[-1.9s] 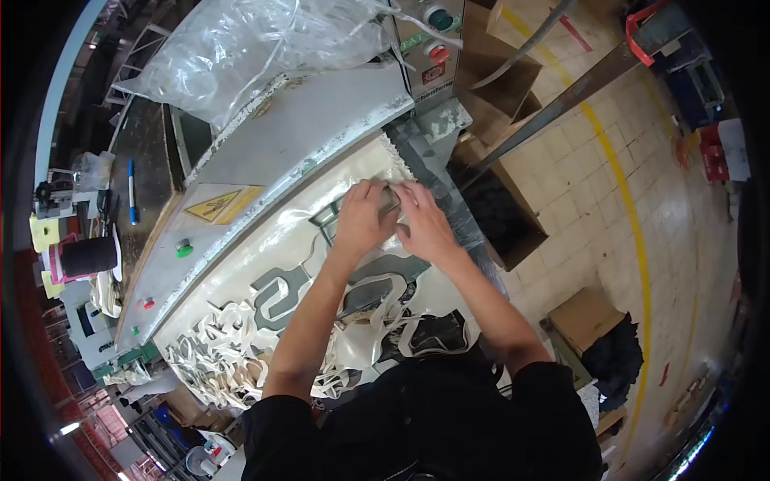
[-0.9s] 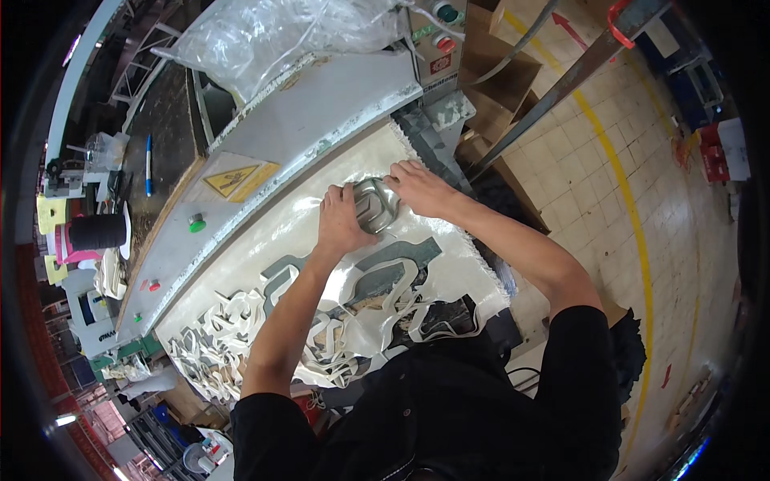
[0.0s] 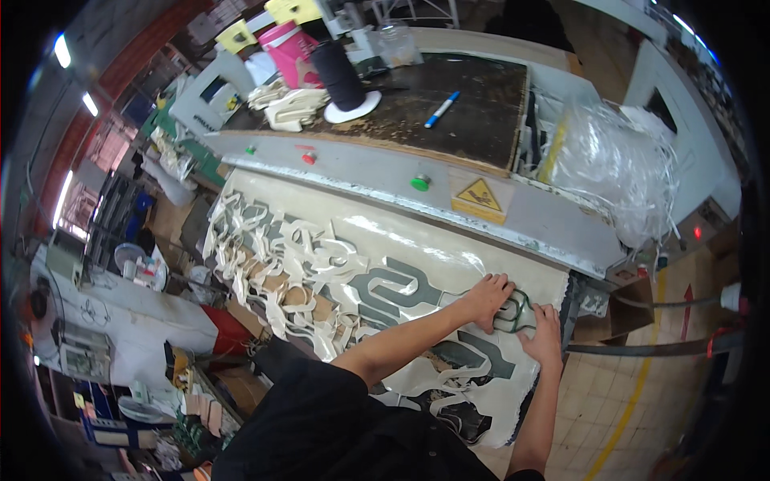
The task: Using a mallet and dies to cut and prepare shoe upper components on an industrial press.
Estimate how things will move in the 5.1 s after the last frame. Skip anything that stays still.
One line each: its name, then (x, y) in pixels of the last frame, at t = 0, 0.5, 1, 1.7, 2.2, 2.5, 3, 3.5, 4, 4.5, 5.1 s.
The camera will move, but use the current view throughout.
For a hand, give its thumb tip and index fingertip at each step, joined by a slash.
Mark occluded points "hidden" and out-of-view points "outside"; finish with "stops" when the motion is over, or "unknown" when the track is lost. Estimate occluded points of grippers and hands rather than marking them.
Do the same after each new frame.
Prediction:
green metal cutting die: (515, 310) (506, 303) (535, 323) (541, 328) (527, 310) (511, 309) (498, 305) (496, 302) (498, 304) (503, 304) (569, 330)
red mallet with blue handle: hidden hidden hidden (173, 71) (201, 163) (325, 280) (378, 306) (393, 265) (410, 104) (401, 117) (401, 117)
left hand: (487, 329)/(508, 285) (290, 174)/(292, 158) (249, 87)/(246, 85) (168, 87)/(168, 80) (199, 175)/(208, 184) (310, 297)/(310, 310) (386, 335)/(383, 337) (387, 295)/(376, 305) (388, 120)/(377, 115) (467, 339)/(468, 309) (500, 338)/(500, 315)
right hand: (521, 335)/(534, 306) (492, 327)/(506, 317) (520, 347)/(536, 344) (515, 350)/(540, 349) (515, 340)/(523, 332) (503, 331)/(509, 329) (491, 330)/(497, 334) (490, 326)/(504, 309) (487, 326)/(514, 296) (488, 324)/(497, 309) (563, 359)/(569, 340)

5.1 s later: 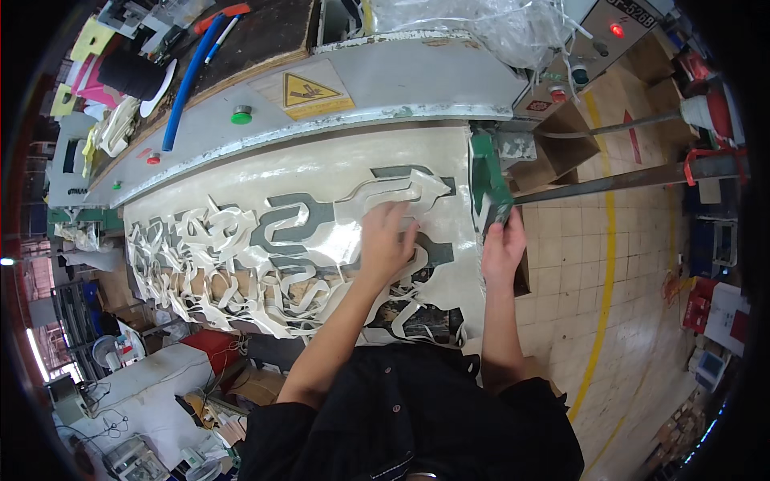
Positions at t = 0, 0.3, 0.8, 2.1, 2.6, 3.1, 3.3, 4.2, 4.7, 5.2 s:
green metal cutting die: (490, 186) (490, 236) (435, 279) (444, 272) (444, 283) (394, 296) (402, 288) (397, 298) stops
bunch of cream U-shaped cut pieces: hidden (471, 262) (428, 291) (441, 287) (437, 278) (352, 235) (232, 186) (436, 259) (393, 270) (399, 267)
left hand: (417, 225)/(404, 201) (426, 191)/(428, 178) (355, 220)/(354, 210) (416, 324)/(437, 314) (420, 303)/(425, 291) (302, 213)/(302, 207) (218, 186)/(216, 173) (353, 212)/(341, 211) (363, 290)/(370, 289) (313, 232)/(312, 231)
right hand: (496, 222)/(496, 198) (513, 268)/(496, 248) (437, 303)/(443, 289) (442, 320)/(456, 288) (437, 319)/(449, 287) (417, 324)/(415, 297) (420, 325)/(419, 300) (440, 260)/(405, 256) (414, 262)/(369, 271) (385, 276)/(375, 278)

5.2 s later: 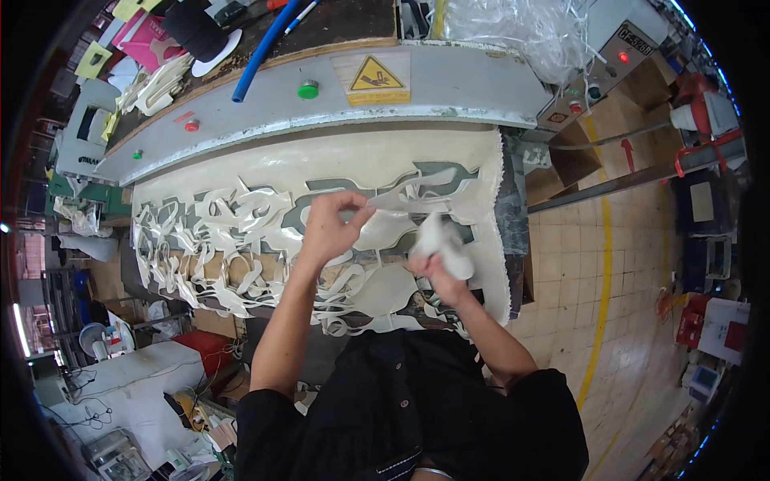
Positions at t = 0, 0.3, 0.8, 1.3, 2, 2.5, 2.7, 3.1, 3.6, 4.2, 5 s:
bunch of cream U-shaped cut pieces: (440, 247) (434, 186) (448, 237) (356, 287) (338, 304) (314, 277) (298, 263) (251, 304) (253, 348) (234, 323) (262, 304)
left hand: (364, 208)/(362, 207) (350, 240)/(350, 240) (300, 246)/(299, 238) (332, 326)/(340, 312) (296, 209)/(290, 203) (256, 192)/(258, 191) (234, 226)/(233, 214) (226, 310)/(227, 304) (191, 286)/(186, 276) (216, 350)/(221, 349) (254, 231)/(261, 220)
right hand: (428, 254)/(415, 258) (440, 193)/(442, 184) (449, 233)/(418, 242) (355, 283)/(341, 281) (328, 313)/(320, 320) (304, 277)/(291, 286) (298, 266)/(278, 274) (263, 318)/(253, 326) (251, 347)/(249, 365) (246, 330)/(237, 330) (252, 308)/(247, 319)

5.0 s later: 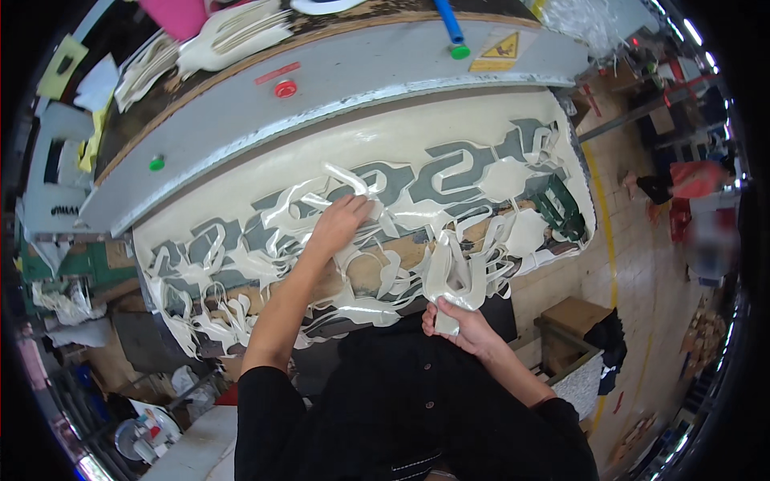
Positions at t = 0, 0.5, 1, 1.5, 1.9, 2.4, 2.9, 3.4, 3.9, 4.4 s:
bunch of cream U-shaped cut pieces: (452, 283) (452, 255) (431, 246) (424, 275) (446, 269) (442, 272) (434, 266) (444, 262) (420, 263) (373, 268)
left hand: (361, 222)/(370, 206) (348, 201)/(346, 183) (411, 263)/(421, 256) (413, 320)/(428, 307) (277, 216)/(273, 204) (281, 224)/(265, 210) (281, 210)/(274, 208) (432, 302)/(442, 287) (427, 322)/(437, 296) (358, 311)/(364, 292)
right hand: (440, 295)/(434, 312) (437, 267)/(429, 281) (460, 229)/(408, 257) (433, 274)/(409, 291) (444, 279)/(432, 294) (426, 295)/(418, 300) (435, 265)/(422, 281) (467, 268)/(414, 264) (442, 261)/(416, 281) (402, 269)/(350, 269)

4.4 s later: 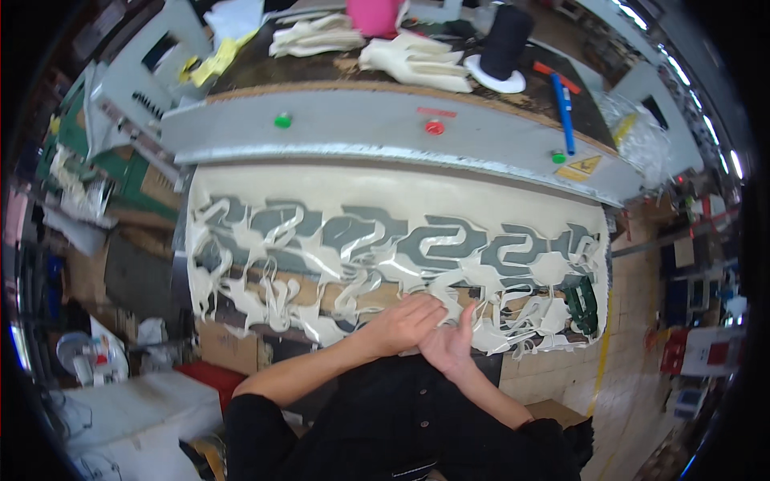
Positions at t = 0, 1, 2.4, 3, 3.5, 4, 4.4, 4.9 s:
bunch of cream U-shaped cut pieces: (451, 295) (380, 189) (387, 98) (357, 87) (378, 84) outside (474, 26) (424, 47)
cream U-shaped cut piece: hidden (416, 12) (417, 21) (394, 64) (393, 44) hidden hidden hidden
left hand: (428, 325)/(445, 309) (352, 207)/(357, 190) (348, 135)/(361, 120) (330, 122)/(346, 111) (348, 122)/(359, 111) (439, 27)/(449, 21) (426, 25)/(424, 34) (381, 51)/(375, 58)
right hand: (472, 304)/(421, 292) (400, 78)/(399, 55) (410, 30)/(411, 34) (392, 68)/(390, 68) (406, 67)/(407, 64) (421, 88)/(412, 74) (398, 101)/(410, 65) (401, 112)/(414, 81)

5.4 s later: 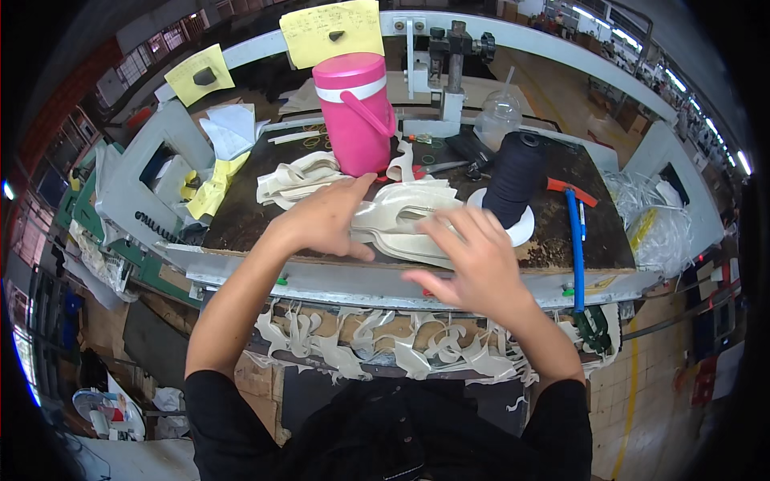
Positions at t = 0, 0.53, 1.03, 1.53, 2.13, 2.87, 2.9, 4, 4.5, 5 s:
cream U-shaped cut piece: (402, 164) (402, 164) (418, 146) (430, 106) (373, 111) (434, 147) (435, 148) (483, 132) (487, 155) (457, 197)
left hand: (364, 241)/(372, 173) (357, 237)/(379, 173) (408, 149)/(407, 146) (426, 99)/(424, 91) (367, 102)/(369, 99) (419, 143)/(420, 136) (423, 140)/(423, 132) (463, 95)/(458, 89) (477, 111)/(472, 105) (406, 183)/(400, 181)
right hand: (410, 271)/(430, 235) (413, 254)/(413, 229) (412, 243)/(428, 188) (425, 146)/(471, 106) (446, 169)/(456, 161) (458, 109)/(457, 102) (458, 113)/(457, 106) (524, 160)/(536, 157) (415, 231)/(426, 201) (472, 234)/(459, 180)

